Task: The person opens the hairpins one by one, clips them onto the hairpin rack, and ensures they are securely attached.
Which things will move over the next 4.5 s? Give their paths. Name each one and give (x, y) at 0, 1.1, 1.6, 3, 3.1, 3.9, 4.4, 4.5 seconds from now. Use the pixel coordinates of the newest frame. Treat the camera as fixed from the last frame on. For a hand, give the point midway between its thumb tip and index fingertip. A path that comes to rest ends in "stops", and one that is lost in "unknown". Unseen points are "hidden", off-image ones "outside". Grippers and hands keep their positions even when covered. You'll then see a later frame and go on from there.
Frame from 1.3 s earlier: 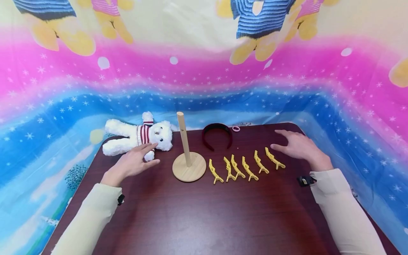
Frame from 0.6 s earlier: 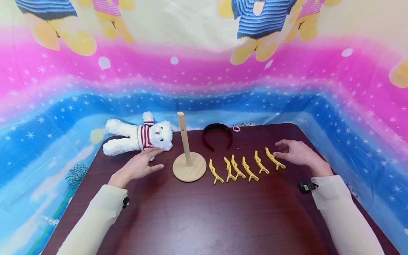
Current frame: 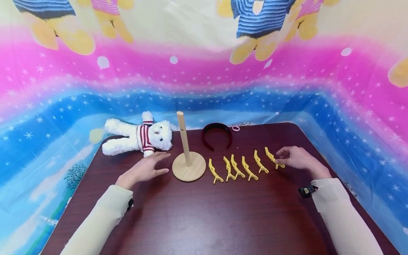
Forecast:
yellow hair clip: (273, 159) (273, 159) (273, 159) (267, 149) (265, 149) (246, 150) (232, 152) (229, 152)
left hand: (170, 163) (179, 171) (180, 172) stops
right hand: (279, 159) (279, 167) (280, 168) (275, 154) (274, 154) (256, 155) (242, 157) (240, 157)

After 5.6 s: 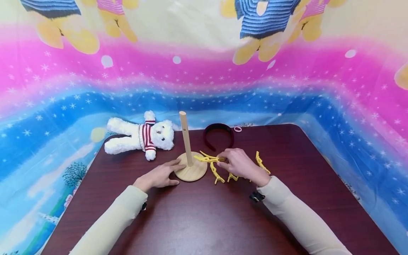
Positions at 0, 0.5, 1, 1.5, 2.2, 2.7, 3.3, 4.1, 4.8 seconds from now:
yellow hair clip: (208, 159) (199, 158) (193, 157) stops
right hand: (219, 162) (209, 161) (203, 160) (201, 159) (202, 159) (202, 160) (210, 158) (231, 156) (250, 157)

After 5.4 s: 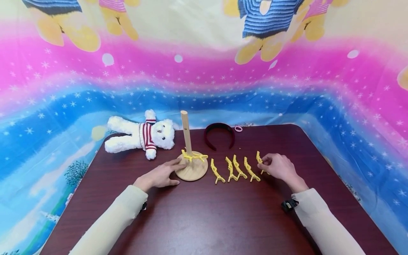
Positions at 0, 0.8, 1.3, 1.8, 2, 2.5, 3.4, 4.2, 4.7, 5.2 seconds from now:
yellow hair clip: (260, 162) (261, 163) (262, 163) (261, 159) (257, 157) (249, 155) (225, 152) (207, 154) (197, 153) (192, 152)
right hand: (263, 164) (266, 173) (270, 174) (268, 167) (266, 165) (258, 160) (234, 157) (218, 157) (208, 156) (202, 154)

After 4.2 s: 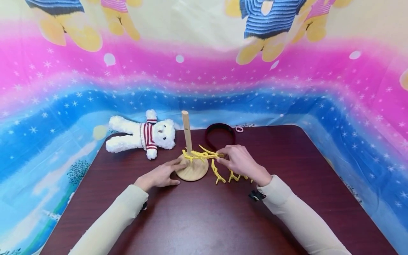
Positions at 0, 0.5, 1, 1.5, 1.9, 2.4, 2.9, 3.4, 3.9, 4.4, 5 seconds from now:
yellow hair clip: (208, 154) (198, 153) (192, 152) stops
yellow hair clip: (251, 179) (251, 179) (251, 179) (251, 179) (251, 179) (251, 179) (251, 179) (251, 179) (251, 179) (251, 179) (250, 170)
right hand: (218, 158) (209, 157) (203, 155) (202, 153) (203, 153) (204, 153) (211, 152) (224, 154) (238, 158) (250, 167) (255, 179)

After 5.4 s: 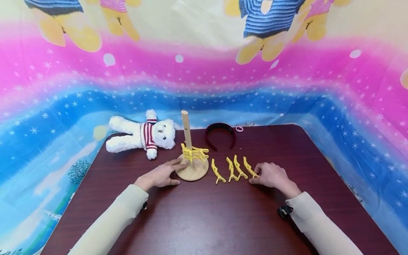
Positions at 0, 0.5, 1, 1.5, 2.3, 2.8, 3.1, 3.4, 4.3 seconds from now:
yellow hair clip: (250, 169) (251, 168) (250, 163) (245, 157) (226, 147) (212, 146) (204, 147) (198, 147) (192, 145)
right hand: (255, 179) (258, 178) (258, 171) (253, 163) (235, 152) (222, 151) (215, 150) (210, 149) (202, 147)

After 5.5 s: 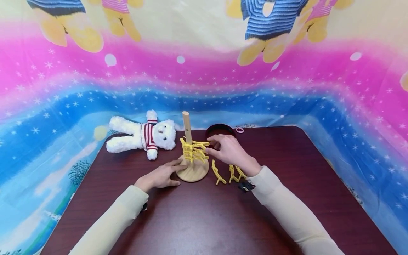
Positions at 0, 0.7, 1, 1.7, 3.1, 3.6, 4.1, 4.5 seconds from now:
yellow hair clip: (241, 172) (241, 172) (241, 172) (239, 168) (238, 166) (242, 164) (241, 156) (235, 147)
right hand: (208, 146) (229, 152) (235, 158) (243, 174) (248, 177) (251, 170) (250, 160) (245, 153)

